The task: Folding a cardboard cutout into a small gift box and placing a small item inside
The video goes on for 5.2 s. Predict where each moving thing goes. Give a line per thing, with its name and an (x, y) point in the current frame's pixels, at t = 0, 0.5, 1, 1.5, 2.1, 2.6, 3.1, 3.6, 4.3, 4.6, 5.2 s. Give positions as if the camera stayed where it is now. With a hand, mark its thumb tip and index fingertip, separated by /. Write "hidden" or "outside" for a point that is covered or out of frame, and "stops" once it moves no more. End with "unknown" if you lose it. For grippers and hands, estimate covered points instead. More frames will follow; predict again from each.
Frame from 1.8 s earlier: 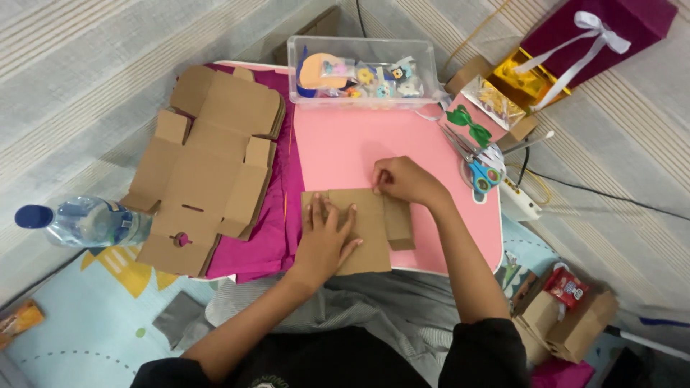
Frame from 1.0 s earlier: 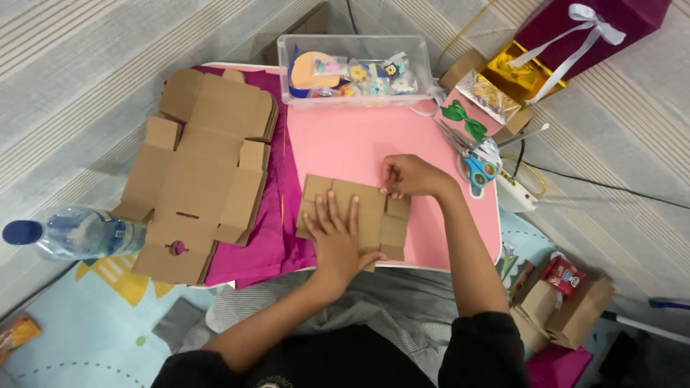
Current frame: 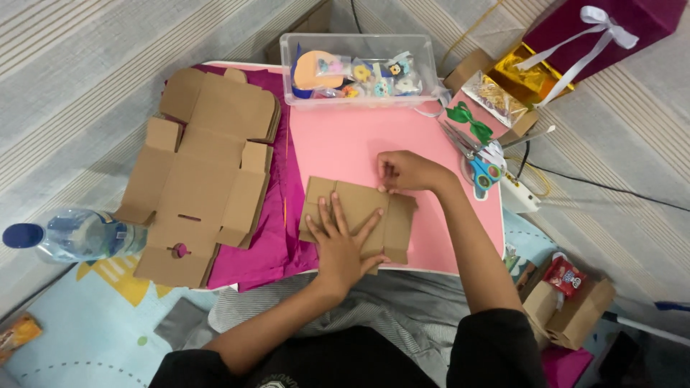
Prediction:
right hand: (385, 192)/(384, 182) (379, 191)/(373, 178) (377, 192)/(369, 177) (374, 188)/(368, 176) (369, 190)/(362, 175) (361, 189)/(360, 178) (352, 185)/(349, 176) (349, 180)/(346, 175) (340, 180)/(338, 173) (334, 178)/(330, 170) (332, 179)/(330, 172)

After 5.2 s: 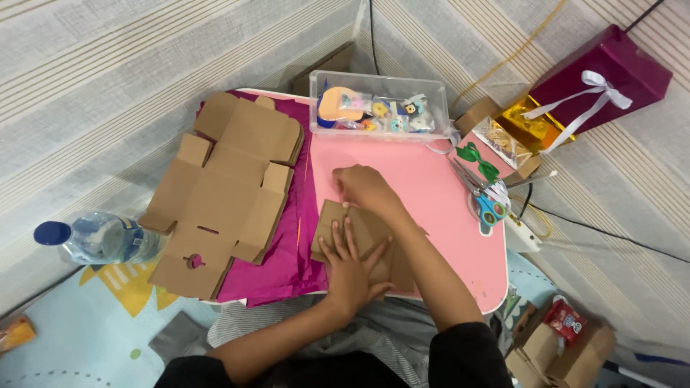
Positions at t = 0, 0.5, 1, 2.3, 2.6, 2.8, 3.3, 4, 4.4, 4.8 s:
right hand: (344, 202)/(342, 195) (340, 209)/(340, 201) (337, 211)/(337, 197) (419, 232)/(422, 222) (423, 232)/(427, 225) (423, 233)/(426, 225) (416, 231)/(420, 221) (427, 236)/(431, 225) (414, 230)/(415, 221) (416, 239)/(416, 226)

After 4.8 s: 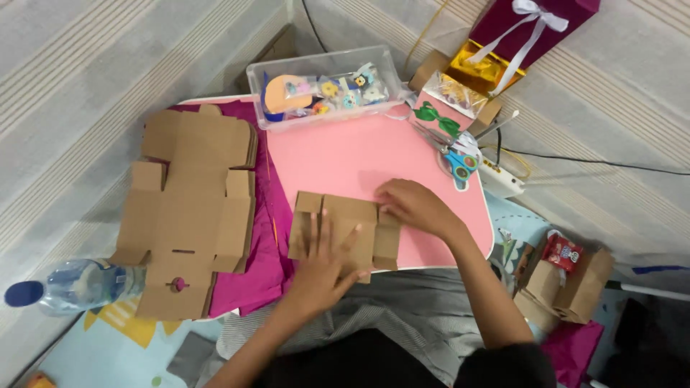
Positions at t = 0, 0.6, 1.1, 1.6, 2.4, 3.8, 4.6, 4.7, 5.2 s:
small brown cardboard box cutout: (345, 233) (351, 251) (354, 251) (344, 227) (346, 224) (348, 223) (342, 223) stops
left hand: (365, 274)/(358, 226) (322, 270)/(314, 235) (318, 236)/(320, 202) (294, 247)/(282, 216) (321, 245)/(315, 211) (355, 259)/(356, 216) (340, 222)/(351, 215) stops
right hand: (385, 213)/(383, 200) (384, 274)/(386, 236) (398, 249)/(401, 208) (400, 239)/(409, 206) (400, 238)/(387, 215) (366, 260)/(358, 243) (360, 268)/(359, 231) (363, 265)/(360, 230) (371, 213)/(366, 195)

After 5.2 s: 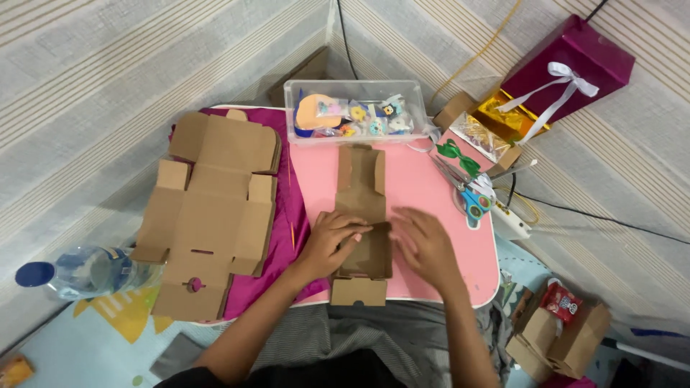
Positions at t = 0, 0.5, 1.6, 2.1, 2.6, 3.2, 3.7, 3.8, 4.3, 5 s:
clear packet with pink and blue charm: (332, 109) (332, 109) (375, 156) (357, 268) (353, 257) stops
left hand: (360, 236)/(370, 231) (357, 238)/(365, 233) (355, 242)/(368, 231) (349, 249)/(370, 232) (348, 248)/(369, 232) (352, 246)/(371, 233) (354, 243)/(370, 233) stops
right hand: (392, 236)/(389, 218) (351, 124)/(350, 119) (389, 170)/(387, 170) (382, 267)/(378, 260) (365, 280)/(353, 270) (408, 129)/(411, 134) (401, 117)/(401, 124) (401, 117)/(398, 119) (401, 124)/(401, 125) (415, 133)/(408, 126)

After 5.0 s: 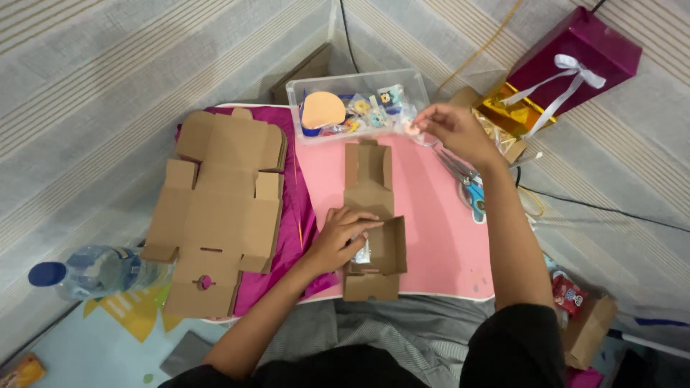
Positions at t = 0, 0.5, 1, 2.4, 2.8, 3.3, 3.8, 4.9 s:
small brown cardboard box cutout: (373, 237) (370, 236) (369, 237) (371, 240) (371, 237) (372, 237) (374, 235) (380, 225)
clear packet with white and pink charm: (412, 127) (384, 240) (371, 254) (373, 252) (373, 252) hidden hidden hidden
left hand: (365, 236)/(380, 226) (363, 238)/(377, 227) (358, 242)/(379, 229) (357, 242)/(376, 232) (360, 244)/(377, 233) (362, 237)/(381, 226) (374, 252)/(381, 215) (366, 243)/(380, 221)
right hand: (421, 128)/(414, 121) (400, 241)/(394, 230) (382, 252)/(379, 249) (372, 300)/(372, 278) (375, 281)/(379, 264) (373, 277)/(395, 236) (388, 274)/(400, 233) (405, 225)/(415, 204)

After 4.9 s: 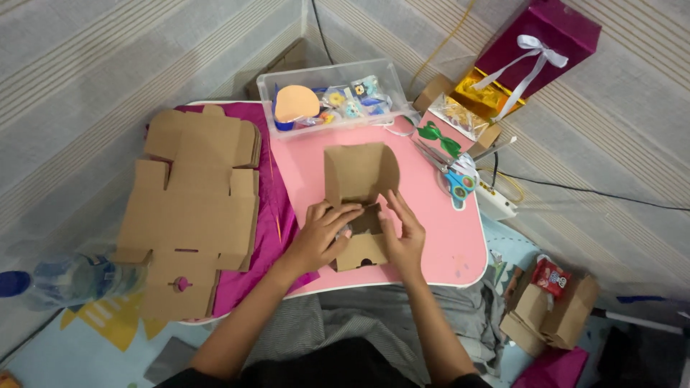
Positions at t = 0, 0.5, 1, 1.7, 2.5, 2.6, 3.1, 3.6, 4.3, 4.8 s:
small brown cardboard box cutout: (361, 216) (367, 221) (369, 219) (370, 229) (368, 238) (368, 239) (367, 242) (365, 236) (369, 228) (374, 220)
left hand: (348, 234)/(360, 212) (346, 229)/(354, 218) (344, 233)/(348, 227) (348, 233)/(345, 204) (344, 245)/(348, 210) (346, 247)/(349, 210) (345, 247)/(348, 213) (346, 246)/(347, 215) (353, 279)/(347, 202) (351, 261)/(347, 198)
right hand: (385, 214)/(393, 192) (397, 220)/(415, 218) (406, 220)/(401, 214) (390, 235)/(394, 228) (390, 251)/(393, 215) (390, 253)/(393, 215) (387, 280)/(395, 265) (368, 265)/(363, 263) (371, 270)/(369, 254) (398, 251)/(410, 233)

